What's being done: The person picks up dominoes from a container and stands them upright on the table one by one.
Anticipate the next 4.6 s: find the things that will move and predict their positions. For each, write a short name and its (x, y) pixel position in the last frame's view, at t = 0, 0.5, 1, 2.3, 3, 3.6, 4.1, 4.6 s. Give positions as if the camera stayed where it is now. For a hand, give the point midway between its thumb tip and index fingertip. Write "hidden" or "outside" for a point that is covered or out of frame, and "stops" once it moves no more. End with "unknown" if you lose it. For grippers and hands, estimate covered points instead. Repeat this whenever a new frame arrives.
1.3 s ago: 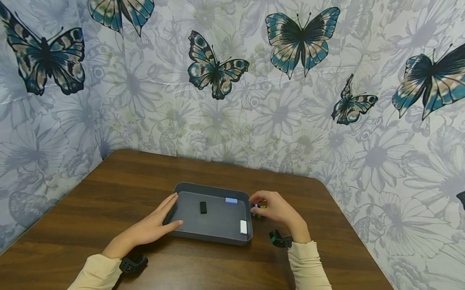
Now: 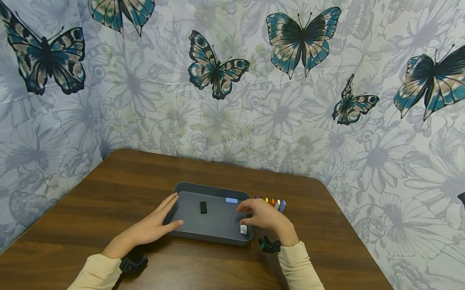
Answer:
white domino: (243, 228) (243, 228) (243, 226) hidden hidden (241, 222) (238, 223) (236, 222)
right hand: (238, 220) (235, 224) (234, 230) (232, 227) (233, 225) (236, 228) (234, 226) (233, 224)

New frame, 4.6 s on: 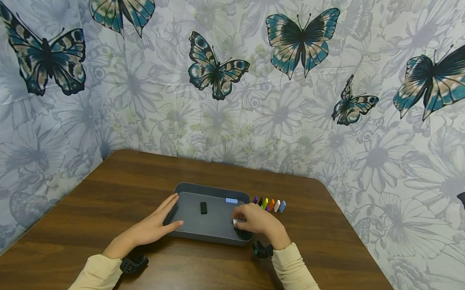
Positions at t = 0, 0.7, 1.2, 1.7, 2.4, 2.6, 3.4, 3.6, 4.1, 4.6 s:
white domino: (236, 222) (238, 217) (242, 214) (248, 211) (259, 205) (263, 203) (274, 206) (275, 207) (273, 213) (272, 214)
right hand: (233, 225) (235, 219) (239, 213) (245, 209) (258, 203) (263, 201) (276, 204) (276, 206) (276, 212) (274, 214)

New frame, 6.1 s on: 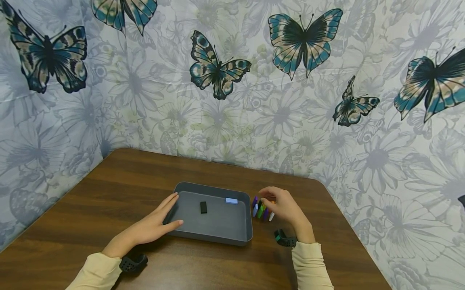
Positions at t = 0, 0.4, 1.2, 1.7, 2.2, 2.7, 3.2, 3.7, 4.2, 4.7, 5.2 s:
black domino: (203, 207) (203, 207) (203, 207) (203, 207) (203, 207) (203, 207) (200, 205) (200, 205) (208, 201) (218, 194) (235, 189)
right hand: (260, 199) (250, 196) (225, 196) (212, 197) (203, 202) (199, 205) (198, 207) (198, 206) (205, 202) (215, 196) (232, 191)

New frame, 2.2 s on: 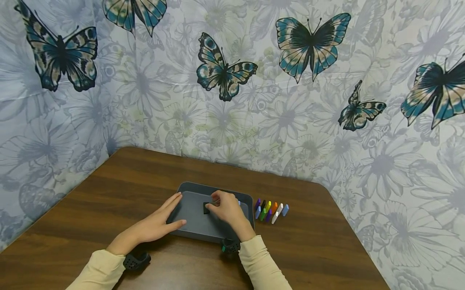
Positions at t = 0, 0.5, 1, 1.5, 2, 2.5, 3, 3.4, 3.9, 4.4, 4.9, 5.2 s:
black domino: (206, 208) (207, 207) (204, 206) (204, 205) (212, 201) (222, 194) (239, 190) (250, 191) (263, 195) (275, 198) (283, 204) (285, 209)
right hand: (207, 203) (203, 205) (202, 207) (202, 206) (209, 203) (219, 196) (236, 192) (248, 194) (262, 196) (275, 200) (284, 205) (286, 211)

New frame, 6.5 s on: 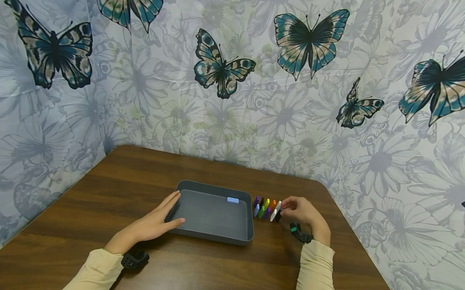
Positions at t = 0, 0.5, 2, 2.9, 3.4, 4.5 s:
right hand: (282, 212) (277, 199) (234, 195) (228, 201) (227, 206) (231, 200)

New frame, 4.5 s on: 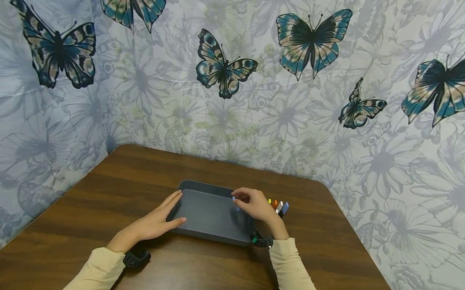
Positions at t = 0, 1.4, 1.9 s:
light blue domino: (235, 199) (279, 205) hidden
right hand: (232, 200) (280, 203) unknown

